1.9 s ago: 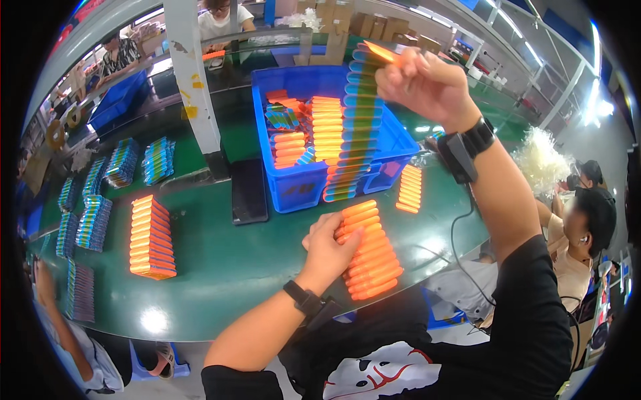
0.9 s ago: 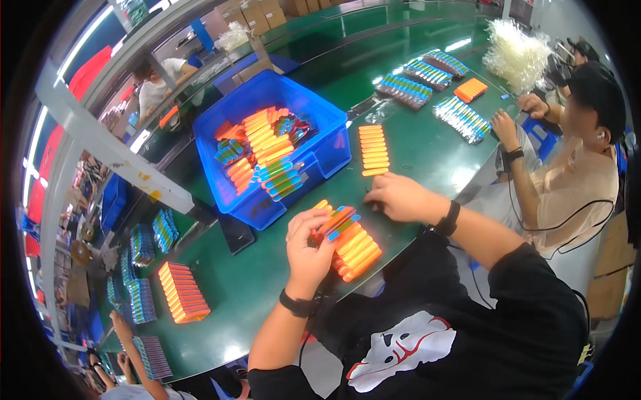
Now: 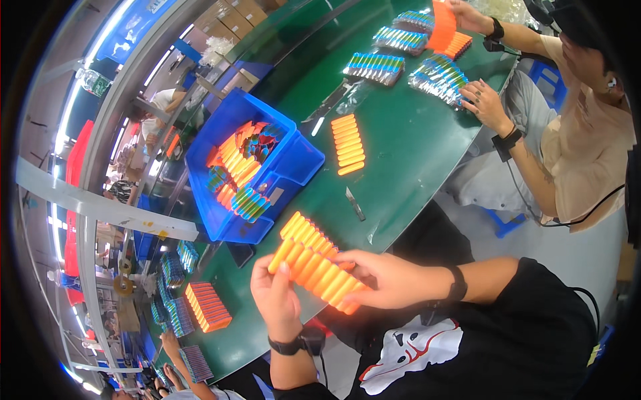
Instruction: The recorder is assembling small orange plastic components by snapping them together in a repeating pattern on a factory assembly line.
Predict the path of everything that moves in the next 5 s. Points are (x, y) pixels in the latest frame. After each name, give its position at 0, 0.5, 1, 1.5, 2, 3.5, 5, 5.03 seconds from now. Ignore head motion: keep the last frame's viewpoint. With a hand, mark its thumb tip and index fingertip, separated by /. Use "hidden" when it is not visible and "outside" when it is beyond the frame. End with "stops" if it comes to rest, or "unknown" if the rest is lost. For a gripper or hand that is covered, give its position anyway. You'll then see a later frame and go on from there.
long strip of linked orange pieces with blue-green backing: (241, 178) (241, 178) (241, 178) (241, 178) (242, 183) (253, 185) (198, 183) (205, 178)
stack of orange strips: (312, 240) (317, 254) (311, 251) (306, 262) stops
short orange strip with blue-green backing: (317, 274) (313, 249) stops
left hand: (280, 267)/(276, 253) (294, 230)/(289, 220) (297, 257)/(292, 234) (264, 227)/(252, 220) (268, 215)/(265, 217) (282, 219)/(276, 204) (207, 185)/(203, 174) (206, 189)/(200, 180)
right hand: (347, 297)/(331, 260) (335, 268)/(332, 236) (316, 233)/(306, 214) (319, 221)/(311, 198) (271, 203)/(274, 190) (263, 175)/(258, 164) (171, 128)/(153, 130) (182, 136)/(162, 138)

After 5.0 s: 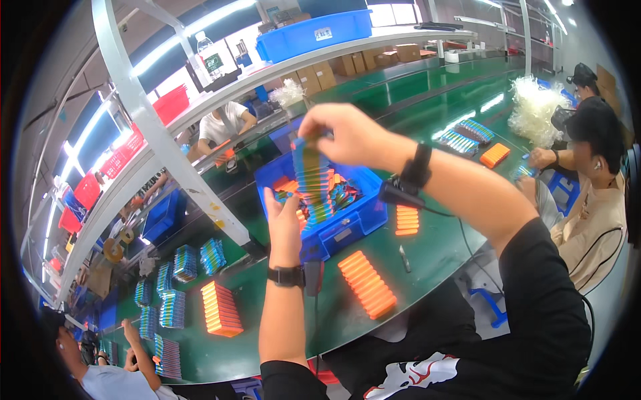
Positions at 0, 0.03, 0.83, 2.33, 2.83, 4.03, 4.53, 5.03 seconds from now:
long strip of linked orange pieces with blue-green backing: (314, 190) (324, 189) (339, 234) (335, 235) (334, 234) (331, 228) stops
small black-handled blade: (405, 258) (405, 258) (405, 258) (405, 258) (391, 252) (366, 241) (355, 259) (373, 234)
left hand: (296, 198)/(292, 189) (295, 201)/(288, 192) (335, 254)/(338, 235) (357, 267)/(354, 249) (358, 266)/(349, 245) (358, 271)/(347, 246) (359, 275)/(346, 245) (356, 273)/(342, 245)
right hand: (320, 137)/(305, 128) (325, 148)/(309, 139) (392, 291)/(370, 288) (407, 285)/(405, 272) (398, 264)/(392, 245) (360, 250)/(355, 248) (359, 264)/(350, 260) (371, 229)/(367, 234)

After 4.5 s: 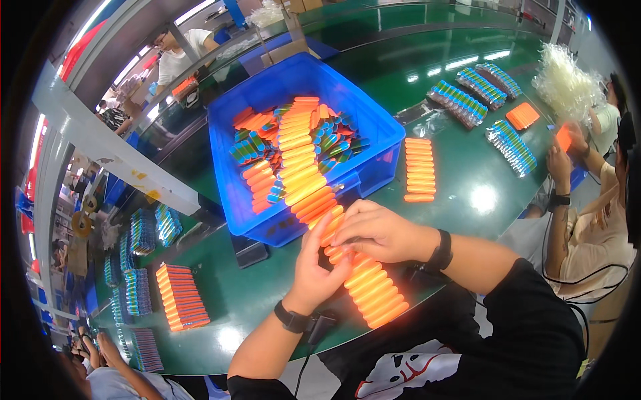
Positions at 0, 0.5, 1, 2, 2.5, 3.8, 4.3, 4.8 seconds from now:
long strip of linked orange pieces with blue-green backing: (307, 190) (304, 188) (307, 200) (305, 177) (315, 184) (311, 180) (312, 202) (311, 189)
small black-handled blade: (346, 243) (377, 212) hidden hidden (378, 243) (371, 204) stops
left hand: (348, 256)/(330, 213) (346, 259)/(325, 217) (342, 266)/(320, 218) (356, 261)/(325, 209) (375, 303)/(351, 235) (348, 265)/(324, 218) (350, 264)/(329, 211) (350, 253)/(328, 209)
right hand: (349, 247)/(337, 242) (374, 202)/(366, 207) (401, 304)/(399, 305) (349, 240)/(341, 235) (373, 251)/(374, 255) (365, 209)/(364, 212) (396, 306)/(408, 303) (363, 216)/(359, 221)

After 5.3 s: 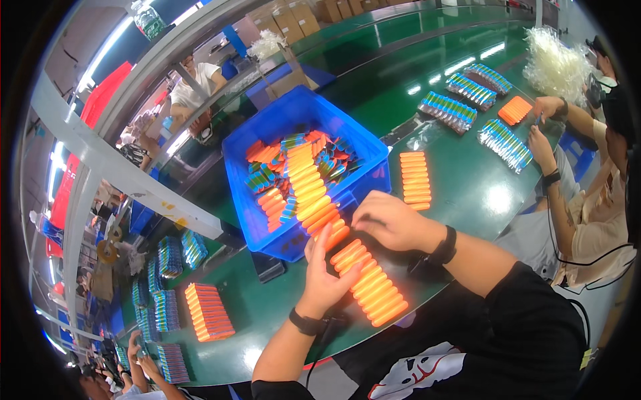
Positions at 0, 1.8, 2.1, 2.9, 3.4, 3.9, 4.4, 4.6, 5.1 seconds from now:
long strip of linked orange pieces with blue-green backing: (312, 198) (316, 214) (335, 215) (323, 206) (325, 209) (341, 210) (349, 214) (349, 220) (354, 216)
left hand: (358, 266)/(330, 225) (354, 281)/(341, 236) (354, 267)/(332, 228) (357, 272)/(335, 233) (357, 280)/(340, 241) (355, 275)/(338, 233) (362, 278)/(341, 229) (367, 295)/(351, 249) (362, 285)/(341, 233)
right hand: (358, 230)/(354, 226) (366, 240)/(363, 244) (409, 307)/(409, 311) (359, 239)/(353, 240) (366, 223)/(364, 227) (387, 279)/(393, 282) (406, 303)/(411, 303) (418, 309)/(421, 306) (431, 313)/(433, 309)

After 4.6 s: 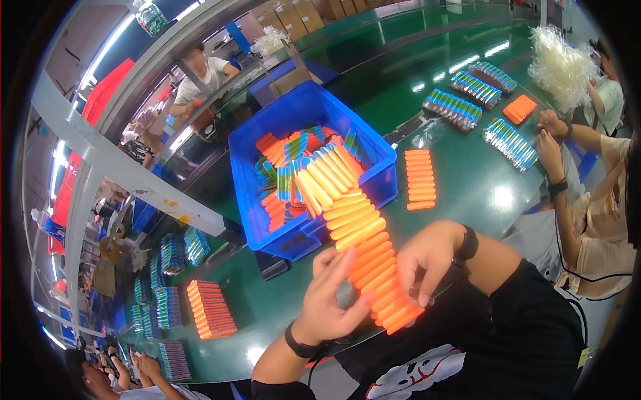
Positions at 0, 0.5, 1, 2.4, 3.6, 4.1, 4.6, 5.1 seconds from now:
long strip of linked orange pieces with blue-green backing: (353, 218) (358, 214) (354, 212) (332, 204) (339, 200) (259, 124) (258, 68) (229, 26)
small black-handled blade: hidden (424, 297) (432, 302) hidden hidden (254, 81) outside hidden
left hand: (370, 293)/(354, 247) (365, 284)/(345, 231) (361, 279)/(343, 240) (355, 260)/(338, 222) (370, 278)/(360, 232) (334, 188)/(312, 151) (192, 67)/(197, 51) (218, 131)/(204, 87)
right hand: (421, 308)/(424, 306) (434, 313)/(436, 308) (429, 313)/(431, 310) (410, 297)/(414, 297) (376, 253)/(375, 253) (240, 94)/(249, 114) outside/(264, 20) (191, 11)/(172, 22)

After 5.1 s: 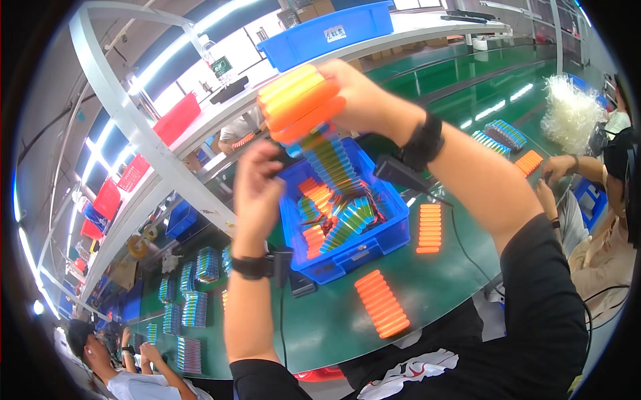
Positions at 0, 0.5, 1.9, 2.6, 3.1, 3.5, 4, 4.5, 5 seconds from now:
long strip of linked orange pieces with blue-green backing: (312, 125) (303, 112) (356, 255) (356, 243) (357, 237) (355, 243) stops
small black-handled blade: hidden hidden (412, 338) hidden hidden (397, 252) (387, 277) (411, 313) hidden
left hand: (289, 181)/(280, 147) (259, 122)/(260, 114) (380, 295)/(368, 255) (379, 281)/(369, 258) (380, 286)/(367, 261) (375, 292)/(365, 266) (376, 307)/(368, 269) (375, 287)/(365, 256) (381, 289)/(370, 257)
right hand: (288, 109)/(271, 107) (283, 85)/(254, 81) (405, 338)/(408, 344) (394, 273)/(394, 278) (378, 279)/(371, 276) (394, 261)/(392, 267) (383, 287)/(384, 291) (410, 318)/(413, 324) (386, 269)/(382, 268)

